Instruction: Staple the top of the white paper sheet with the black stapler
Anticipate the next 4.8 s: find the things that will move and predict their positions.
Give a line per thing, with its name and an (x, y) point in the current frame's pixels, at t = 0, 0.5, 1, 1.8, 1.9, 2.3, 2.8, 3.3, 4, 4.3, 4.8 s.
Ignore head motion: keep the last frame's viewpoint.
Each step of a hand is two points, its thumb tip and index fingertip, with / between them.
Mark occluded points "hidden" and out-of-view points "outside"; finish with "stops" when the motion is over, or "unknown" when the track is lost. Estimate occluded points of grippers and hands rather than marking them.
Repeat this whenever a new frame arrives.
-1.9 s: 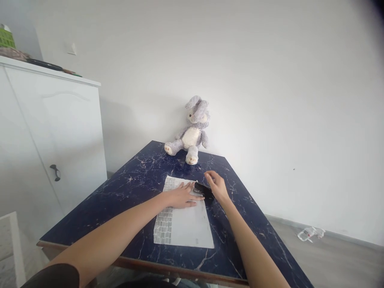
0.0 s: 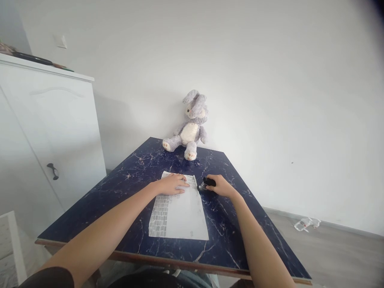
black stapler: (207, 184) (208, 184) (201, 185) (196, 183) (195, 184) (199, 183) (208, 183) (210, 182) (188, 195) (214, 203) (226, 204)
white paper sheet: (179, 209) (179, 209) (179, 210) (184, 210) (184, 212) (185, 211) (185, 211) (182, 205) (185, 209) (211, 214) (219, 215)
left hand: (185, 191)/(190, 187) (190, 197)/(197, 193) (192, 199)/(200, 194) (182, 179)/(184, 185) (184, 182)/(187, 186) (185, 185)/(188, 187) (186, 187)/(193, 189) (182, 185)/(188, 184) (173, 167)/(175, 166) (175, 167)/(176, 168) (171, 163)/(172, 166)
right hand: (207, 187)/(207, 185) (209, 186)/(208, 184) (201, 188)/(199, 185) (196, 178)/(197, 182) (195, 178)/(197, 181) (201, 174)/(199, 182) (208, 172)/(211, 184) (207, 186)/(211, 185) (189, 199)/(191, 197) (211, 204)/(213, 203) (215, 180)/(214, 175)

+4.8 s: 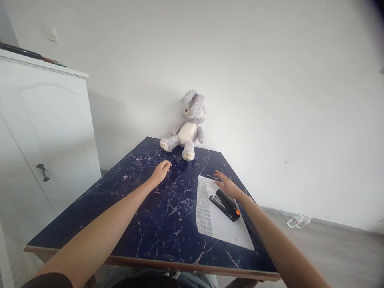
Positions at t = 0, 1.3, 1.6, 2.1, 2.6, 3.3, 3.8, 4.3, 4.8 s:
black stapler: (226, 205) (159, 190) (178, 193) (195, 189) (191, 192) (193, 193) (194, 193) (194, 198) (201, 193)
white paper sheet: (220, 216) (153, 204) (173, 205) (188, 202) (188, 205) stops
left hand: (171, 164)/(172, 167) (115, 147)/(114, 159) (130, 149)/(124, 159) (182, 181)/(182, 178) (173, 173)/(178, 176) (176, 171)/(180, 174) (180, 172)/(184, 173) (179, 164)/(183, 169) (178, 161)/(184, 166)
right hand: (215, 181)/(213, 176) (159, 198)/(155, 186) (180, 198)/(178, 192) (196, 191)/(192, 182) (190, 194)/(187, 184) (208, 184)/(203, 182) (207, 192)/(202, 186) (206, 186)/(201, 184) (198, 188)/(195, 181)

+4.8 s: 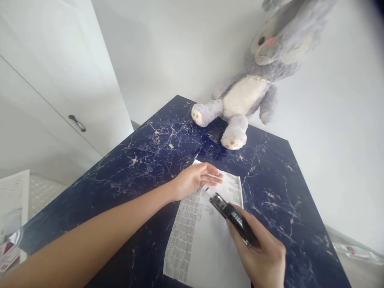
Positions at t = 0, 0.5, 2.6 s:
black stapler: (235, 219) (238, 213) (208, 219)
left hand: (210, 164)/(219, 176) (221, 188)/(221, 189) (128, 125)/(136, 124)
right hand: (235, 225)/(233, 211) (239, 224)/(225, 213) (204, 227)/(209, 212)

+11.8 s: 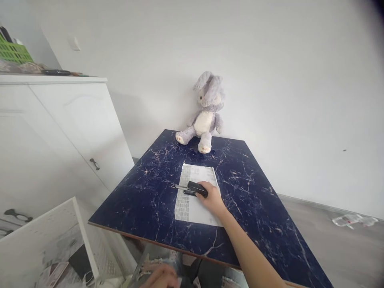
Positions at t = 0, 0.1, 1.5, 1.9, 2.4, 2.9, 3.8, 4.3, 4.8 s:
black stapler: (196, 190) (196, 189) (201, 186) (200, 187) (201, 187) (200, 187) (220, 168) (211, 172) (210, 173)
short block of silver staples: hidden (190, 244) (174, 160) stops
thin strip of silver staples: hidden hidden hidden hidden (171, 156) (172, 155) (176, 155) (191, 159) (195, 164)
right hand: (199, 194)/(196, 185) (199, 194)/(197, 183) (202, 192)/(206, 191) (202, 191)/(206, 191) (202, 191)/(207, 191) (202, 192)/(206, 191) (221, 169)/(223, 175) (213, 174)/(214, 175) (211, 175)/(213, 177)

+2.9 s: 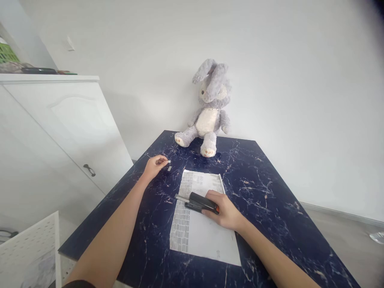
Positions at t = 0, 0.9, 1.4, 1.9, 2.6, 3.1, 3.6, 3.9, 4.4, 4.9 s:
black stapler: (202, 204) (228, 178) (217, 184) (215, 185) stops
thin strip of silver staples: (169, 162) (173, 162) (190, 167) (195, 174) (198, 183) (198, 183) (198, 181) (196, 177) (195, 175) (198, 183)
left hand: (169, 161)/(168, 161) (173, 159)/(173, 163) (191, 167)/(189, 166) (196, 175)/(196, 174) (198, 185)/(198, 183) (198, 185)/(198, 183) (198, 182)/(197, 181) (197, 179)/(196, 177) (196, 177)/(195, 174) (197, 185)/(199, 184)
right hand: (205, 211)/(210, 210) (230, 180)/(233, 188) (219, 187)/(220, 187) (216, 188)/(219, 189) (215, 191)/(217, 191) stops

